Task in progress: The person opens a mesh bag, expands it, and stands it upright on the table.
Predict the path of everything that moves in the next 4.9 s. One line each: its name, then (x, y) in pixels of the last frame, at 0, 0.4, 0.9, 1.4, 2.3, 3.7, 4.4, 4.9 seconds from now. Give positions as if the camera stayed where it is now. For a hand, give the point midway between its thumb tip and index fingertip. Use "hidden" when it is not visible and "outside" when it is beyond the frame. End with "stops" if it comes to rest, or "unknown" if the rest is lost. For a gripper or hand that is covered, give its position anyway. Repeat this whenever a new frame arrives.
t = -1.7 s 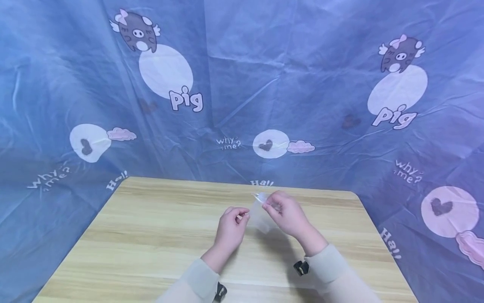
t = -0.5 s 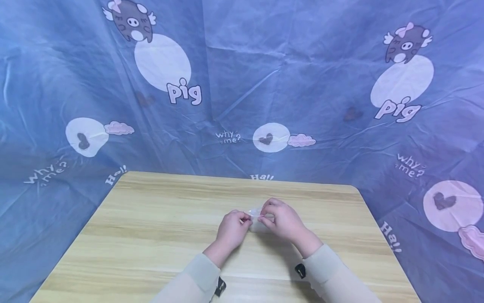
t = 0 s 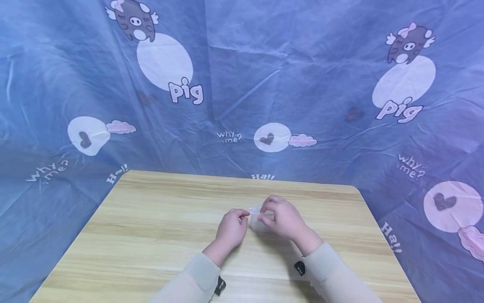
small translucent white mesh bag: (258, 220) (259, 219) (258, 217) (263, 208) (262, 208) stops
left hand: (252, 219) (253, 219) (252, 218) (256, 214) (255, 212) (258, 216) (257, 212) (252, 208)
right hand: (265, 218) (267, 213) (268, 210) (274, 202) stops

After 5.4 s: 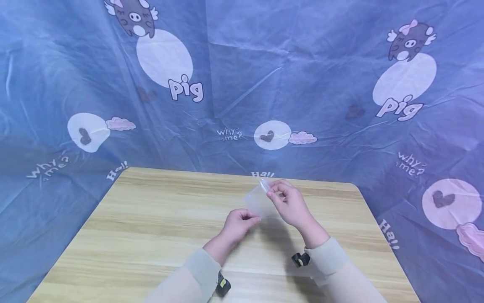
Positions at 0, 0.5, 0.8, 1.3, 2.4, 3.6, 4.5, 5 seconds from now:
small translucent white mesh bag: (261, 201) (260, 203) (259, 207) (260, 214) (257, 218) (260, 212) (257, 217) (257, 219)
left hand: (265, 221) (251, 207) (253, 205) (255, 216) stops
right hand: (273, 196) (273, 198) (270, 203) (268, 211) (266, 218) (270, 207) (266, 217) (267, 219)

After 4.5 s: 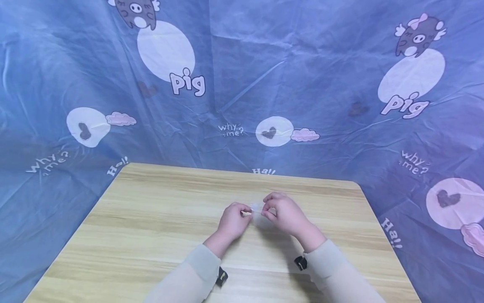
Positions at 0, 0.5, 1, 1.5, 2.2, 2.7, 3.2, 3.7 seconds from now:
right hand: (268, 215) (269, 216) (270, 220) (273, 207) (275, 205) (277, 201) (276, 203) (270, 213)

